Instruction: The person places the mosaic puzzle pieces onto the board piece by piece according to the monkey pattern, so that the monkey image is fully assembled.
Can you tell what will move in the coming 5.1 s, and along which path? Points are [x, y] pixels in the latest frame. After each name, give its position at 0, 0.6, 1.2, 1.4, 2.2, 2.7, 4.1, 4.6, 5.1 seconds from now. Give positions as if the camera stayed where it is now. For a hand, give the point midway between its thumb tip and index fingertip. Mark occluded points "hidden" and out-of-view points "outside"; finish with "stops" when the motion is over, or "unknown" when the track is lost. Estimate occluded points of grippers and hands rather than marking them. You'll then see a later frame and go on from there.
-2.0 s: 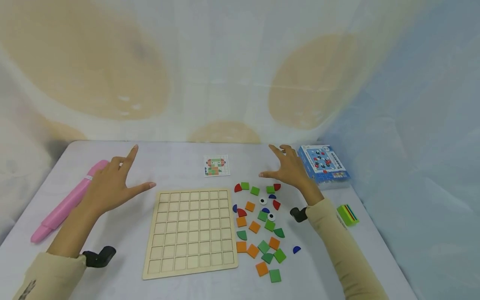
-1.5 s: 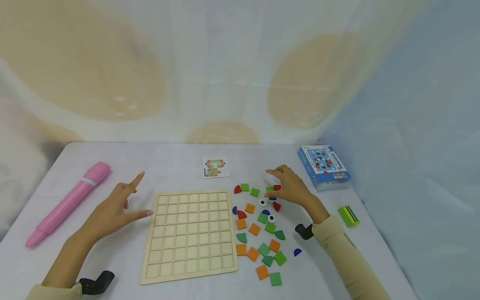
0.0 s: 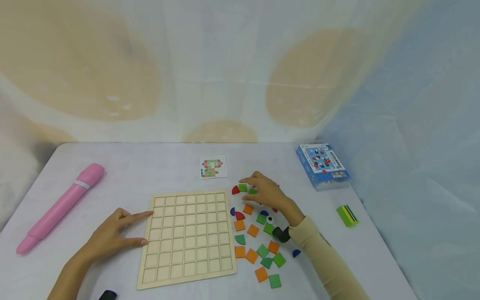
red quarter-circle tile: [235, 190] [235, 190] [236, 190] [237, 190] [230, 189] [220, 193] [180, 204] [170, 209] [169, 210]
right hand: [242, 190] [235, 190] [238, 191] [239, 191] [232, 191] [222, 195] [182, 206] [172, 210] [171, 212]

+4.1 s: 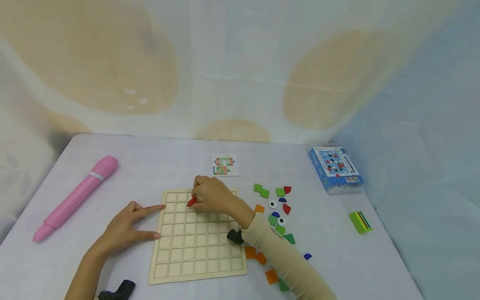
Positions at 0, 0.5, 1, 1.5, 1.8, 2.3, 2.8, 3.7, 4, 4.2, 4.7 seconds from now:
red quarter-circle tile: [192, 202] [181, 206] stops
right hand: [194, 204] [184, 207] [183, 208] [182, 208] [182, 208] [204, 205] [247, 202] [285, 195] [287, 194] [284, 192] [282, 194]

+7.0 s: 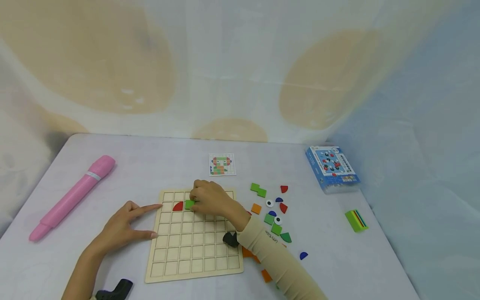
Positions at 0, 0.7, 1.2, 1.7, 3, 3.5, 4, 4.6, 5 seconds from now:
light green square tile: [255, 187] [255, 187] [255, 187] [255, 185] [214, 197] [199, 204] stops
right hand: [192, 206] [192, 207] [209, 196] [251, 187] [213, 198] [199, 205] [199, 207] [213, 200] [246, 194]

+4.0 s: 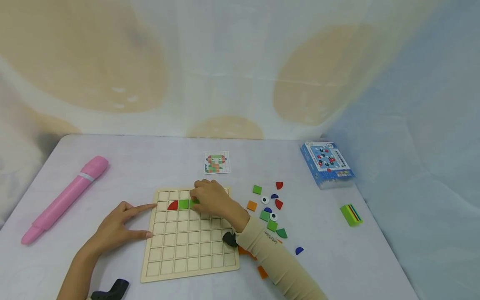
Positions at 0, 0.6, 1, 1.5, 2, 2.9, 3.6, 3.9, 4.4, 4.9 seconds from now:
light green square tile: [257, 190] [257, 190] [257, 190] [257, 190] [256, 189] [233, 193] [205, 201] stops
right hand: [194, 206] [207, 198] [241, 192] [260, 193] [259, 192] [235, 195] [210, 203] [208, 203] [208, 204] [228, 191]

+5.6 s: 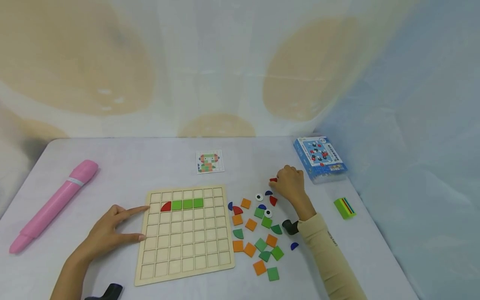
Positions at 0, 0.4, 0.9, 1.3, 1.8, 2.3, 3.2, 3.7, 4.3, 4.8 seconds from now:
red quarter-circle tile: [273, 180] [273, 181] [270, 182] [250, 185] [222, 195] [209, 200] stops
right hand: [275, 184] [274, 183] [270, 184] [249, 186] [220, 196] [207, 201] [205, 202] [209, 203] [220, 196] [268, 193]

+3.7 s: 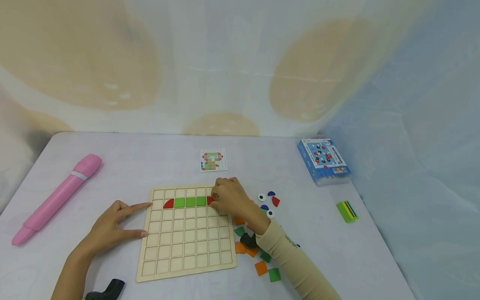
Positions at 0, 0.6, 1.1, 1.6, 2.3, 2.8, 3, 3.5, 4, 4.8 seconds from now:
blue semicircle tile: [271, 193] [271, 193] [272, 193] [272, 193] [273, 194] [270, 192] [264, 190] [227, 191] [175, 208] [157, 215]
right hand: [212, 202] [223, 195] [271, 193] [273, 198] [275, 199] [272, 194] [266, 192] [229, 194] [178, 210] [158, 215]

